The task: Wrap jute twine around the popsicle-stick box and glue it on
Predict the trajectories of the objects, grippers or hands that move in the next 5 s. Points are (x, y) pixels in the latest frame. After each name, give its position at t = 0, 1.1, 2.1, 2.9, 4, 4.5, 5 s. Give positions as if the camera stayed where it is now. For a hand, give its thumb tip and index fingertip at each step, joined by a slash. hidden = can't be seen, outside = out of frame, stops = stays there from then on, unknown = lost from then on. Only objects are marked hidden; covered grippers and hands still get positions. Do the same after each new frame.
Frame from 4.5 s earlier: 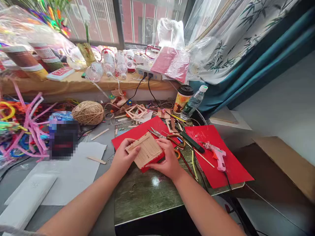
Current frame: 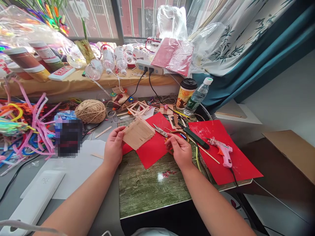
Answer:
popsicle-stick box with red base: (138, 133) (149, 148) (150, 149) (156, 141) (148, 150) (145, 157) (149, 153)
left hand: (122, 131)/(125, 128) (144, 156)/(144, 139) (148, 153)/(149, 140) (145, 149)/(143, 135) (125, 135)/(143, 130) (131, 140)/(145, 134) (135, 151)/(146, 135)
right hand: (172, 138)/(167, 135) (160, 153)/(159, 134) (159, 149)/(152, 139) (157, 152)/(163, 135) (156, 156)/(158, 144) (155, 161)/(150, 153) (156, 158)/(156, 147)

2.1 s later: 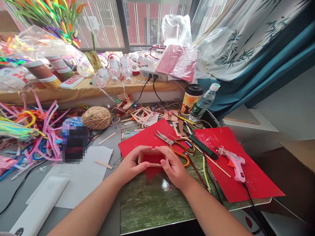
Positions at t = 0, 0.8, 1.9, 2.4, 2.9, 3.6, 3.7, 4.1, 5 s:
popsicle-stick box with red base: (153, 159) (159, 150) (151, 160) (147, 168) (151, 164) (147, 150) (148, 152) (144, 156) (148, 164)
left hand: (150, 163)/(151, 149) (147, 159)/(146, 143) (127, 143)/(145, 138) (133, 149)/(148, 142) (136, 162)/(148, 143) (149, 167)/(134, 135) (151, 171)/(136, 137) (152, 176)/(140, 142) (150, 172)/(153, 148)
right hand: (162, 160)/(155, 148) (160, 162)/(167, 144) (158, 167)/(161, 154) (158, 172)/(153, 165) (159, 169)/(159, 158) (153, 176)/(163, 141) (153, 173)/(161, 142) (151, 177)/(151, 150) (153, 174)/(149, 156)

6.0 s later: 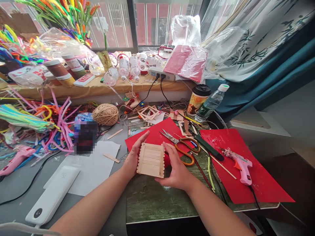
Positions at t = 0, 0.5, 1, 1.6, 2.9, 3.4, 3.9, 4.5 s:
popsicle-stick box with red base: (151, 160) (152, 162) (152, 159) (154, 159) (152, 165) (154, 167) (150, 166) (149, 172)
left hand: (135, 144)/(148, 133) (136, 148)/(146, 135) (137, 148)/(144, 134) (140, 148)/(146, 134) (139, 144)/(152, 139) (144, 149)/(154, 142) (134, 143)/(150, 150) (139, 150)/(145, 162)
right hand: (157, 180)/(163, 144) (157, 174)/(162, 142) (160, 155)/(163, 139) (161, 156)/(164, 139) (165, 153)/(157, 145) (164, 159)/(159, 148) (157, 172)/(157, 158) (154, 179)/(151, 165)

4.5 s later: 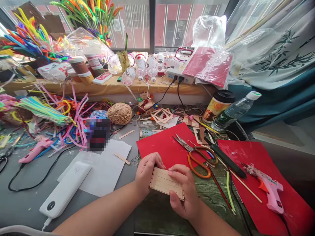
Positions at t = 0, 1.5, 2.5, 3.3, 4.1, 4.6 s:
popsicle-stick box with red base: (167, 183) (177, 166) (172, 165) (174, 171) (174, 166) (168, 164)
left hand: (156, 156)/(162, 170) (159, 150)/(168, 150) (156, 155)/(163, 151) (160, 162)/(169, 163) (168, 194)/(164, 148) (162, 184)/(166, 146)
right hand: (171, 191)/(169, 175) (194, 177)/(192, 165) (186, 170)/(178, 156) (189, 170)/(180, 165) (176, 184)/(185, 151) (170, 185)/(179, 150)

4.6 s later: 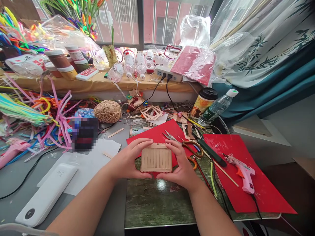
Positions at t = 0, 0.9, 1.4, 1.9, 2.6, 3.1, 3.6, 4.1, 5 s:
left hand: (151, 179)/(154, 142) (151, 173)/(154, 142) (151, 170)/(148, 136) (153, 180)/(152, 137) (158, 183)/(156, 143) (157, 188)/(155, 141) (156, 188)/(157, 143) (154, 183)/(149, 135) (153, 173)/(151, 137)
right hand: (158, 179)/(166, 145) (156, 176)/(161, 149) (156, 172)/(170, 138) (159, 176)/(168, 141) (161, 180)/(168, 148) (158, 189)/(169, 146) (159, 187)/(168, 149) (158, 174)/(167, 143) (158, 173)/(175, 139)

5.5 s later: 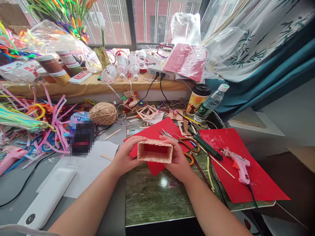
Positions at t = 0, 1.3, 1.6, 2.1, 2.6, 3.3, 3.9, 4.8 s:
popsicle-stick box with red base: (155, 151) (161, 157) (159, 160) (155, 153) (134, 134) (152, 143) (152, 144) (157, 153)
left hand: (147, 157)/(146, 138) (155, 174)/(154, 147) (154, 179)/(152, 142) (153, 165)/(147, 138) (123, 131)/(137, 126) (145, 143)/(151, 134) (147, 146)/(147, 134) (119, 132)/(116, 145)
right hand: (159, 159)/(163, 144) (165, 146)/(163, 141) (161, 148)/(160, 144) (165, 146)/(167, 134) (170, 144)/(172, 133) (160, 157)/(167, 139) (156, 161)/(165, 143) (153, 165)/(164, 141)

